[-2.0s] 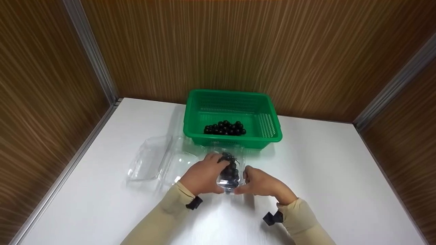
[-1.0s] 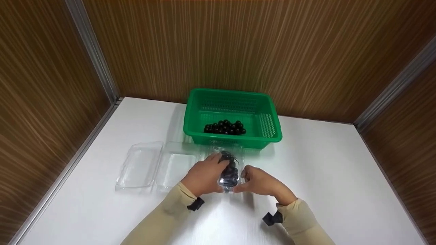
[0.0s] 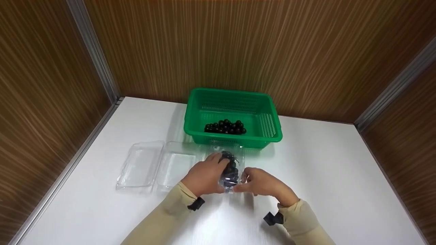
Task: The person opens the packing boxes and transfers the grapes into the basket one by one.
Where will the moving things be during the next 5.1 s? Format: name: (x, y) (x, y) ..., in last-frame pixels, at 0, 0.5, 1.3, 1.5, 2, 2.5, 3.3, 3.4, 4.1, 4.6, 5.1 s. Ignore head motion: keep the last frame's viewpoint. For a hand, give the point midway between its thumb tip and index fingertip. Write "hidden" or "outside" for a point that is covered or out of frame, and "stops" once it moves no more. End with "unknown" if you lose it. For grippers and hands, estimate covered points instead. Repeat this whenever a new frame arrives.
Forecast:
left hand: (231, 173) (231, 174) (232, 174) (233, 174) (237, 173) (238, 175) (236, 173) (235, 170) (235, 170) (244, 172) (243, 167)
right hand: (243, 184) (251, 187) (247, 185) (247, 185) (248, 183) (249, 177) stops

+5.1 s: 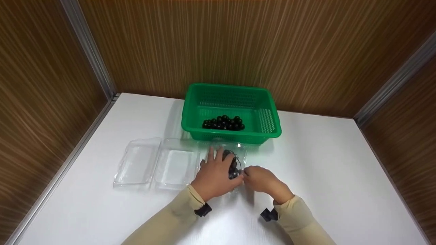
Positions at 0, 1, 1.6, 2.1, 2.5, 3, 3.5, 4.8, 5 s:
left hand: (241, 163) (242, 163) (247, 167) (249, 158) (249, 156) (250, 162) (250, 164) (233, 156) (223, 152)

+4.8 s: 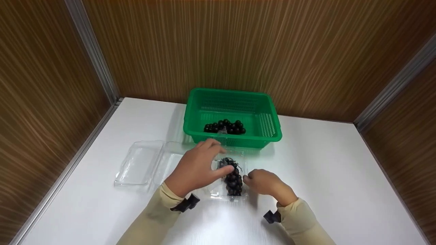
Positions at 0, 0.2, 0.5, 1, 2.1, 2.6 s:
clear plastic clamshell box: (225, 170) (223, 171) (218, 171) (213, 171) stops
left hand: (234, 159) (225, 155) (213, 152) (198, 150) (184, 150) (190, 146)
right hand: (251, 180) (252, 181) (252, 180) (251, 181) (252, 179) (255, 172)

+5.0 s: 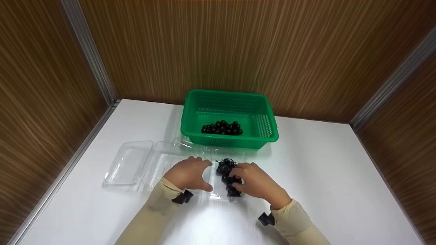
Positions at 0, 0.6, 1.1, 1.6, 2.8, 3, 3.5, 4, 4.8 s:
left hand: (215, 176) (216, 180) (216, 181) (218, 182) stops

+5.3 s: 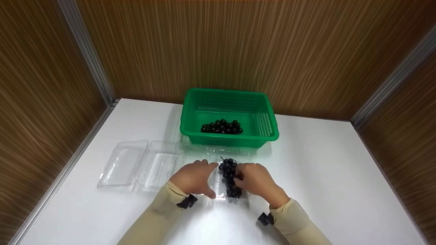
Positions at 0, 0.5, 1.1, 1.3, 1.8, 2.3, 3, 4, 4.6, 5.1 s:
bunch of dark grapes: (230, 178) (231, 177) (232, 175) (232, 175) (232, 174) (233, 172) (235, 170) stops
right hand: (241, 177) (242, 175) (243, 174) (244, 173) (245, 172) (245, 170) stops

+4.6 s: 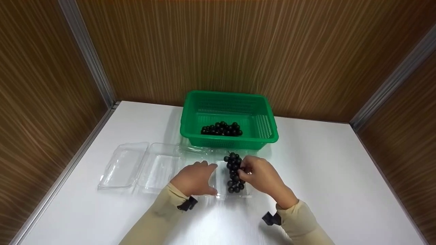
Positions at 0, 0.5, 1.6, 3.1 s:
bunch of dark grapes: (234, 172) (235, 171) (237, 162) (241, 151)
left hand: (220, 178) (220, 178) (221, 170) (223, 156)
right hand: (245, 170) (245, 169) (247, 160) (252, 151)

